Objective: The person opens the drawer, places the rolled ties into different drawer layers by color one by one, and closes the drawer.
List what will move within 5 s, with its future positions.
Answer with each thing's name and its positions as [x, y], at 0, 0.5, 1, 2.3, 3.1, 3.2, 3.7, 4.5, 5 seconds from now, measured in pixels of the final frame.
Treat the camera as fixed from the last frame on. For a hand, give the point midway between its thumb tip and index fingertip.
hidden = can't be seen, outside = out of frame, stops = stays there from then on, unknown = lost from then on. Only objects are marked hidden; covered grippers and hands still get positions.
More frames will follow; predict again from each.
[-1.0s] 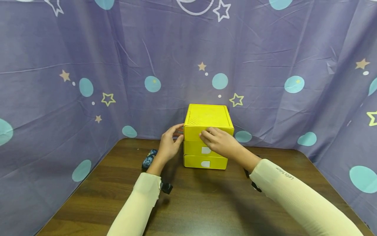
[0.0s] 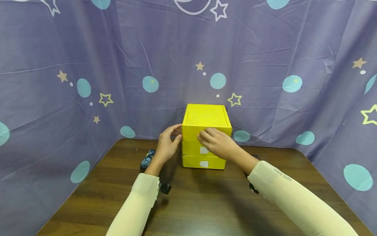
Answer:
right hand: [197, 138] [195, 149] [197, 154] [196, 150] [197, 151] [197, 151] [197, 152] [197, 155] [196, 157]

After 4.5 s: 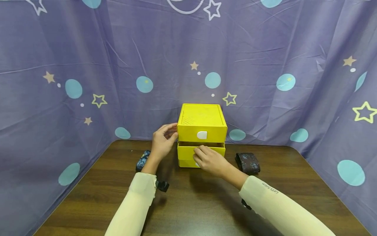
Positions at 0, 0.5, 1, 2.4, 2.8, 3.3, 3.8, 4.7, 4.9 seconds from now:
yellow drawer with white handle: [201, 153] [201, 154] [201, 155] [201, 158] [201, 160] [201, 161] [202, 163] stops
right hand: [192, 155] [192, 157] [192, 159] [192, 163] [191, 165] [191, 168] [192, 170] [192, 175] [192, 177]

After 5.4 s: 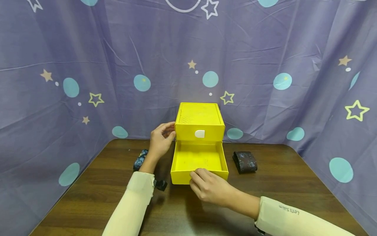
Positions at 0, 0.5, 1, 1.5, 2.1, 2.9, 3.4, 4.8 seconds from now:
right hand: [190, 179] [189, 183] [191, 178] [213, 160] [232, 153] [236, 160] [237, 163] [238, 159]

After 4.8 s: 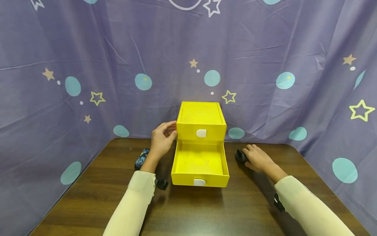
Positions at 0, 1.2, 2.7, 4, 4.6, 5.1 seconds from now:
dark brown patterned rolled tie: [243, 156] [246, 136] [218, 131] [199, 154] [199, 156] [199, 157]
right hand: [240, 158] [245, 138] [217, 132] [196, 156] stops

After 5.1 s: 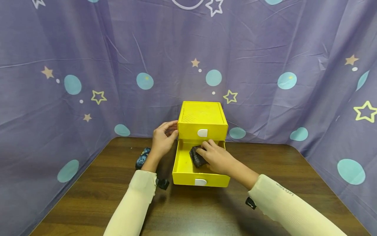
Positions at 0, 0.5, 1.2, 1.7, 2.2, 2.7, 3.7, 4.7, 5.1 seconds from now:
right hand: [197, 158] [196, 160] [194, 160] [193, 161] [188, 173] [186, 184] [191, 180] [192, 175] [193, 170]

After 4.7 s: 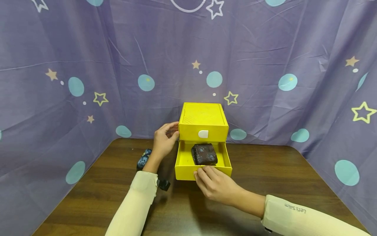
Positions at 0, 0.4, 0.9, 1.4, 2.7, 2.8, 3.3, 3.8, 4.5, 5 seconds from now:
yellow drawer with white handle: [203, 165] [203, 163] [203, 160] [203, 158] [203, 152] [203, 152] [203, 151] stops
right hand: [193, 175] [194, 171] [194, 166] [194, 163] [194, 154] [194, 153] [193, 150] [193, 149] stops

